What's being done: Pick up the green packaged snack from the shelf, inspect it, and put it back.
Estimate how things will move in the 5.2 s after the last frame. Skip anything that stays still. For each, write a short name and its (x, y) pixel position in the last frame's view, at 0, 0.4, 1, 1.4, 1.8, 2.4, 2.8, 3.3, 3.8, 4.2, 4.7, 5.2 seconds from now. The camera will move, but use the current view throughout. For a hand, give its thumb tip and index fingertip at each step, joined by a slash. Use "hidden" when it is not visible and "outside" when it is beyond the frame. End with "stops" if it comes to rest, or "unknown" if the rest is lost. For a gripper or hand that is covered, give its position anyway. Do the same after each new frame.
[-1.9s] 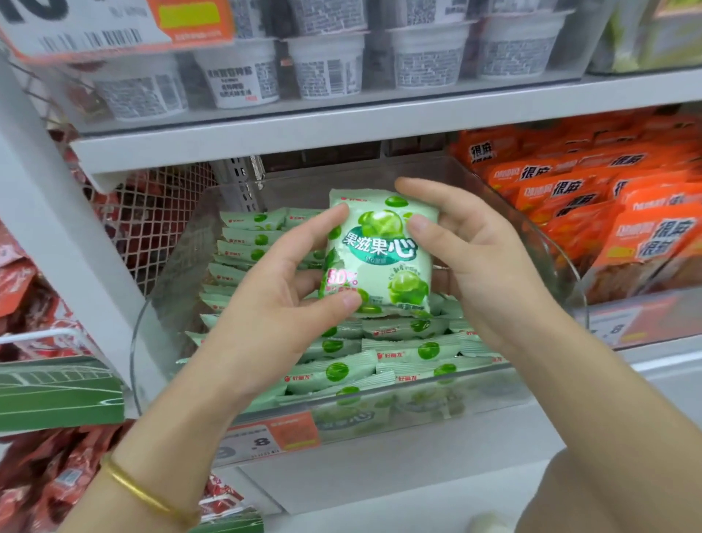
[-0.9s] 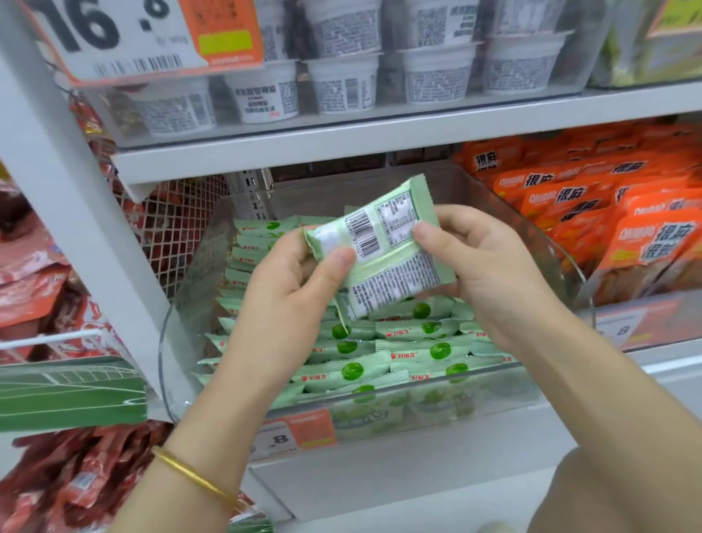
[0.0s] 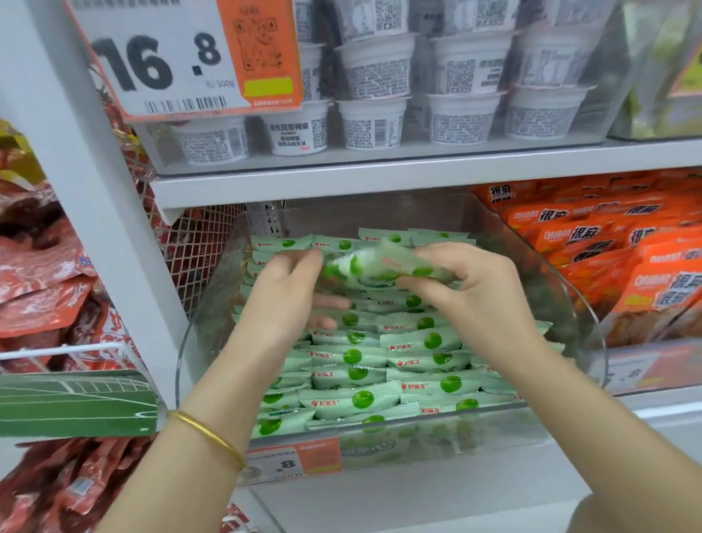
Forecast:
green snack packet: (384, 266) (342, 228) (327, 243) (324, 242) (323, 236) (338, 256) (342, 253) (342, 253) hidden hidden hidden hidden
green snack packet: hidden hidden hidden hidden hidden hidden (344, 239) (332, 227) (381, 225) (407, 279) (416, 283) (412, 279)
left hand: (316, 251)/(324, 251) (316, 259)/(307, 232) (306, 264)/(296, 235) (305, 266)/(296, 241) (305, 263)/(298, 236) (325, 262)/(326, 228) (332, 259)/(329, 227) (338, 261)/(335, 239) (342, 259)/(335, 251) (390, 270)/(379, 213) (392, 321)/(415, 235) (423, 324)/(396, 250)
right hand: (396, 280)/(391, 261) (354, 233)/(372, 246) (336, 252)/(342, 232) (331, 263)/(331, 254) (339, 250)/(337, 251) (340, 261)/(339, 243) (353, 228)/(349, 222) (348, 206)/(353, 218) (412, 229)/(415, 229) (438, 248)/(437, 249) (434, 251)/(430, 249) (439, 245)/(430, 256)

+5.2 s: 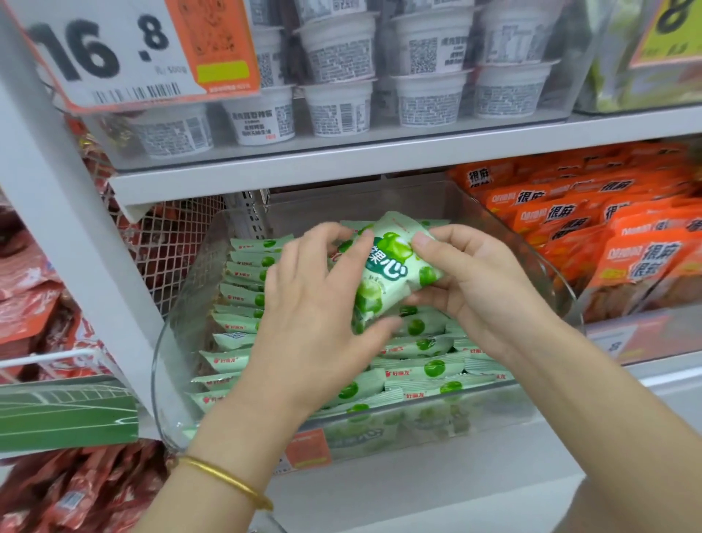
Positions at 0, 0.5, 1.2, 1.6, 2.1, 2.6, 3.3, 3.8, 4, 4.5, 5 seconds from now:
green snack packet: (388, 266) (361, 258) (358, 265) (355, 269) (310, 211) (299, 227) (294, 230) (300, 239) (300, 240) (329, 245) (329, 245)
left hand: (400, 310)/(371, 238) (369, 291)/(359, 220) (338, 269)/(331, 229) (313, 258)/(327, 252) (292, 254)/(285, 224) (286, 256)/(281, 236) (286, 259)/(282, 242) (295, 256)/(284, 228) (300, 259)/(289, 234) (319, 250)/(312, 228) (324, 249)/(320, 226)
right hand: (414, 230)/(405, 242) (406, 248)/(393, 220) (410, 241)/(400, 235) (365, 276)/(356, 247) (323, 212)/(336, 191) (312, 234)/(314, 210) (320, 245)/(319, 242) (323, 244)/(322, 222) (328, 236)/(316, 225) (389, 257)/(362, 249) (403, 249)/(375, 239)

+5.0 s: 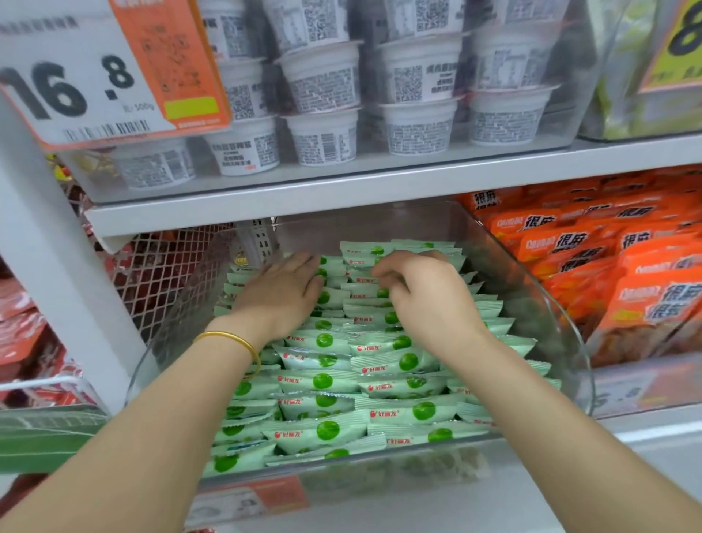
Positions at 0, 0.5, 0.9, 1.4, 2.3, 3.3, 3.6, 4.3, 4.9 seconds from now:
green snack packet: (428, 445) (428, 445) (428, 445) (429, 447) (394, 317) (401, 305) (394, 290) (401, 297) (401, 299)
left hand: (321, 273)/(319, 247) (327, 278)/(318, 256) (379, 363)/(373, 310) (381, 356)/(378, 310) (372, 317)/(377, 282) (388, 374)/(384, 291) (376, 334)/(369, 296) (394, 347)/(362, 287) (387, 334)/(345, 266)
right hand: (400, 276)/(372, 264) (406, 295)/(381, 287) (426, 418)/(424, 413) (419, 414)/(421, 419) (422, 292)/(408, 245) (419, 284)/(424, 263) (458, 260)/(428, 260) (424, 286)/(416, 234) (423, 288)/(423, 233)

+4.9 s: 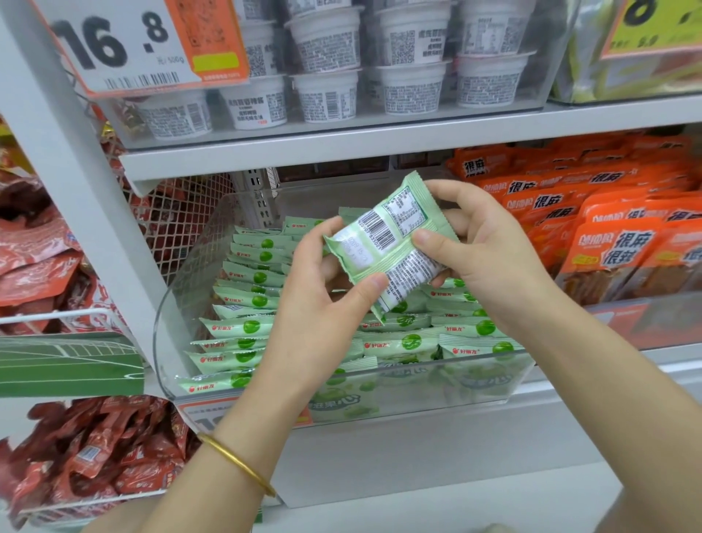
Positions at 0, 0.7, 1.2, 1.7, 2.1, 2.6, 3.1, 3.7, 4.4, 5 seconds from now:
green snack packet: (393, 244) (419, 266) (422, 311) (408, 334) (417, 371) (416, 378) stops
green snack packet: hidden hidden hidden hidden hidden (397, 343) (384, 334) (396, 282) (379, 247) (367, 236)
left hand: (379, 272)/(344, 214) (319, 235)/(353, 248) (356, 266)/(378, 264) (363, 261)/(385, 281) (400, 312)/(395, 324) (368, 305)/(383, 308) (400, 344)/(397, 316) (380, 275)/(370, 230) (350, 234)/(335, 218) (352, 246)/(340, 203)
right hand: (412, 234)/(413, 185) (425, 274)/(437, 245) (416, 311)/(403, 268) (399, 344)/(391, 306) (396, 352)/(400, 330) (404, 322)/(405, 318) (395, 331)/(399, 332) (410, 222)/(398, 230) (395, 220)/(397, 225) (390, 223)/(374, 202)

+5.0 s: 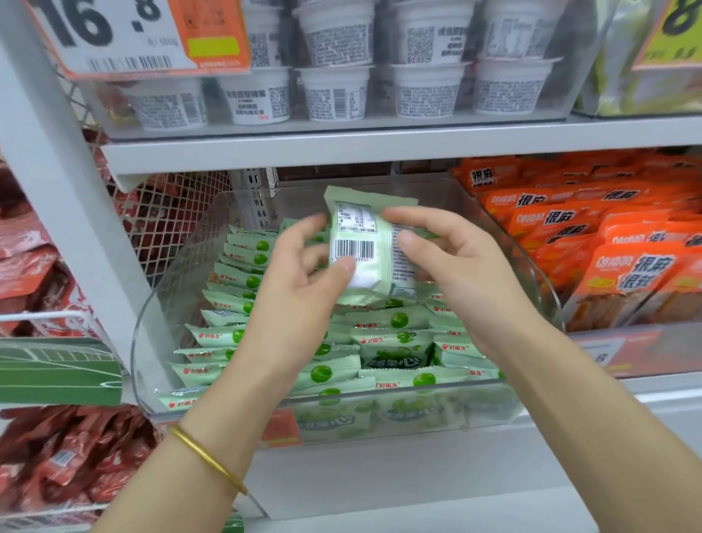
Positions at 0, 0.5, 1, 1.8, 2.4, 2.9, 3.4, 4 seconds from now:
green snack packet: (371, 246) (393, 249) (376, 246) (419, 311) (386, 355) (398, 359) stops
green snack packet: hidden hidden hidden hidden hidden (379, 337) (396, 297) (401, 263)
left hand: (354, 256)/(343, 209) (387, 301)/(376, 202) (324, 246)/(323, 226) (319, 269)/(341, 258) (373, 292)/(381, 284) (372, 313)/(378, 296) (378, 310)/(372, 259) (391, 281)/(365, 237)
right hand: (396, 233)/(379, 210) (408, 234)/(396, 202) (437, 260)/(403, 214) (411, 308)/(409, 280) (377, 356)/(385, 336) (380, 334)/(383, 326) (393, 257)/(396, 265) (406, 241)/(414, 177)

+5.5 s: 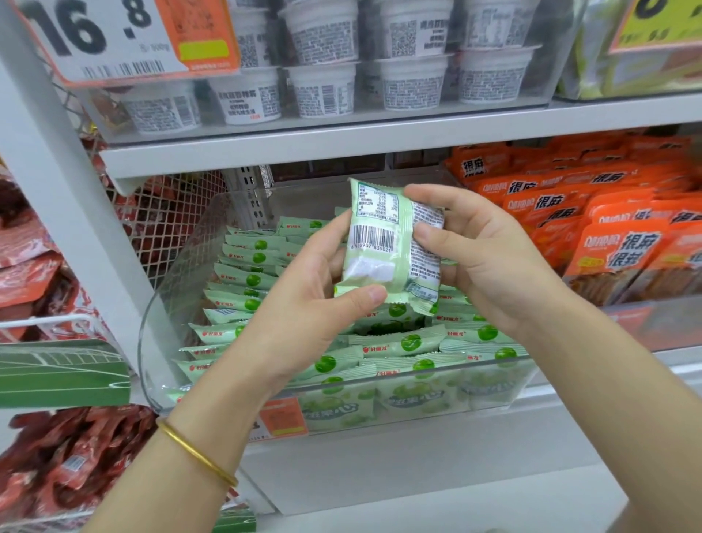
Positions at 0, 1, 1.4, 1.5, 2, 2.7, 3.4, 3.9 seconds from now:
green snack packet: (393, 246) (402, 248) (404, 290) (398, 298) (382, 325) (390, 325) stops
green snack packet: hidden hidden hidden hidden (384, 308) (381, 292) (389, 249) (389, 248)
left hand: (385, 290)/(383, 204) (353, 244)/(363, 248) (334, 256)/(350, 244) (340, 254)/(356, 249) (375, 303)/(372, 313) (369, 303)/(360, 258) (385, 287)/(351, 190) (371, 283)/(356, 199)
right hand: (411, 229)/(402, 193) (407, 251)/(409, 227) (404, 290)/(395, 250) (394, 302)/(383, 267) (378, 324)/(385, 310) (379, 277)/(391, 273) (415, 219)/(394, 197) (419, 216)/(405, 197)

